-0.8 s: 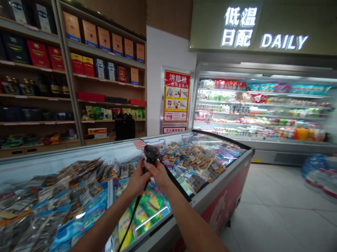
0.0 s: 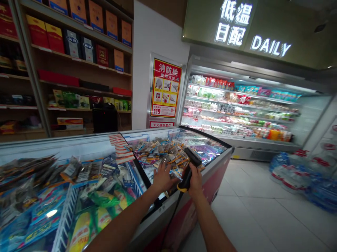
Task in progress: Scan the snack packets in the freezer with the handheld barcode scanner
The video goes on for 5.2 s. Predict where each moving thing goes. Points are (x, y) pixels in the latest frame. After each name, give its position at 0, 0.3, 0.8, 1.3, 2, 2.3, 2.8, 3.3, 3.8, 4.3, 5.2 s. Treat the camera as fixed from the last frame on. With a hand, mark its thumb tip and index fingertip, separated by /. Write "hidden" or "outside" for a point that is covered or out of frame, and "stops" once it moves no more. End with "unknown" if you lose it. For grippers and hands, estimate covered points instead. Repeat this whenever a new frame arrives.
black and yellow barcode scanner: (189, 168) (181, 174) (168, 175) (148, 181) (166, 171) (172, 172) (179, 174) (175, 172) (149, 178) (144, 179) (150, 174)
clear snack packet with orange trim: hidden (153, 166) (141, 158) (135, 159) (89, 166) hidden hidden hidden hidden hidden hidden
clear snack packet with white label: hidden hidden hidden hidden hidden hidden hidden (161, 167) (135, 158) (125, 159) (104, 162)
left hand: (174, 174)/(168, 162) (163, 171)/(157, 165) (148, 167)/(150, 164) (131, 166)/(133, 161) (90, 168)/(90, 163) (121, 161)/(122, 157) (155, 168)/(159, 167) (160, 174)/(158, 165) (134, 160)/(134, 158) unknown
right hand: (189, 162)/(187, 166) (181, 167)/(179, 172) (168, 167)/(165, 174) (147, 169)/(144, 179) (166, 161)/(164, 167) (173, 161)/(169, 168) (180, 164)/(177, 171) (176, 162)/(174, 170) (149, 165)/(146, 173) (142, 164)/(139, 173) (150, 162)/(149, 169)

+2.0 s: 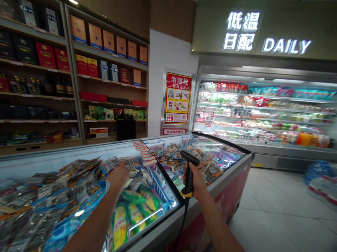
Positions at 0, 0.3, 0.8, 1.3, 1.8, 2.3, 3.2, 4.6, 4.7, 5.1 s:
black and yellow barcode scanner: (189, 172) (194, 172) (200, 174) (197, 173) (176, 176) (172, 176) (176, 174) (166, 156) (165, 156) (164, 163)
clear snack packet with white label: hidden hidden hidden (181, 170) (158, 161) (150, 162) (135, 164) hidden hidden hidden
left hand: (127, 168)/(125, 164) (149, 163)/(148, 160) (176, 171)/(179, 170) (180, 176)/(178, 168) (158, 162)/(157, 161) unknown
right hand: (189, 162)/(187, 168) (194, 163)/(191, 170) (201, 166)/(198, 172) (197, 164)/(195, 171) (175, 165)/(173, 172) (170, 164)/(168, 172) (175, 163)/(174, 170) (165, 150)/(164, 156) (164, 151)/(163, 158) (164, 159)/(160, 165)

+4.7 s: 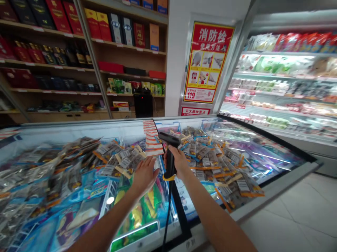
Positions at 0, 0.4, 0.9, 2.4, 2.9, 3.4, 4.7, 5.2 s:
black and yellow barcode scanner: (170, 153) (169, 160) (168, 157) (157, 148) (189, 148) (189, 152) (158, 168) (144, 181)
left hand: (158, 168)/(157, 159) (157, 168)/(154, 160) (156, 168)/(153, 161) (153, 168)/(156, 159) (150, 153)/(152, 149) unknown
right hand: (170, 146)/(167, 154) (170, 156)/(163, 161) (170, 151)/(161, 160) (158, 141)/(154, 145) (190, 140)/(188, 146) (190, 144)/(187, 151) (157, 157)/(153, 164) (143, 168)/(138, 175)

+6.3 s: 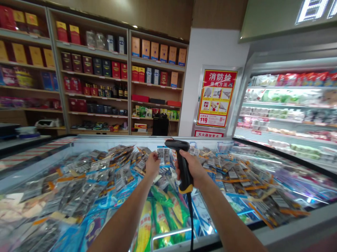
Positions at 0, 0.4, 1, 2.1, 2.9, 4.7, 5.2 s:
black and yellow barcode scanner: (183, 163) (184, 174) (183, 175) (208, 161) (126, 161) (138, 167) (135, 166)
left hand: (158, 161)/(158, 157) (158, 161)/(158, 158) (159, 161)/(158, 157) (180, 160)/(181, 154) (131, 155)/(131, 160) (144, 160)/(144, 171) (140, 158)/(141, 168)
right hand: (181, 152)/(178, 161) (182, 160)/(177, 166) (181, 161)/(175, 168) (205, 152)/(205, 158) (195, 163)/(201, 160) (154, 161)/(158, 156) unknown

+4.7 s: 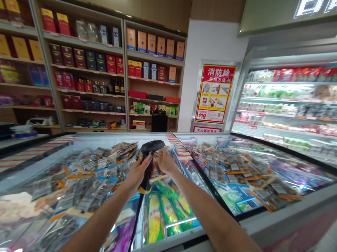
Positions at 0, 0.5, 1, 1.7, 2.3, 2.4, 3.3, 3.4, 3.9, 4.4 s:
black and yellow barcode scanner: (148, 162) (145, 161) (147, 162) (151, 165) (153, 166) (152, 166) (145, 162) (145, 161) (156, 168) (159, 170)
clear snack packet with blue trim: hidden hidden hidden (179, 153) (185, 148) (185, 148) (153, 153) hidden hidden hidden
left hand: (153, 155)/(154, 166) (149, 153)/(150, 163) (153, 155)/(153, 165) (155, 157)/(156, 168) (157, 158)/(159, 168) (157, 158)/(158, 168) (150, 153)/(150, 163) (151, 154)/(151, 164) (161, 160)/(161, 170) (165, 163)/(164, 173)

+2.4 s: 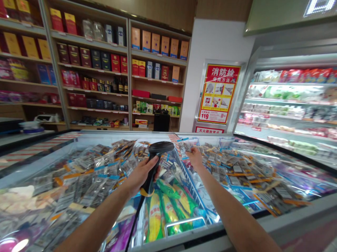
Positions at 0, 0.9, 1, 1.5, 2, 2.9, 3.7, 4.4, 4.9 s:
black and yellow barcode scanner: (154, 165) (147, 160) (147, 159) (158, 167) (161, 169) (164, 169) (152, 161) (160, 167) (162, 167)
clear snack packet with blue trim: (187, 148) (155, 152) hidden hidden hidden hidden hidden hidden hidden
clear snack packet with blue trim: hidden hidden hidden hidden (209, 153) (195, 153) hidden hidden hidden
left hand: (159, 157)/(160, 167) (152, 152)/(152, 161) (153, 152)/(152, 162) (163, 159)/(163, 169) (167, 162)/(166, 172) (170, 164)/(169, 173) (159, 156)/(157, 166) (167, 162)/(164, 171) (169, 163)/(166, 172)
right hand: (186, 152)/(189, 151) (155, 153)/(158, 149) (159, 153)/(163, 147) (212, 168)/(220, 168) (213, 157)/(213, 156) (198, 152)/(197, 149) unknown

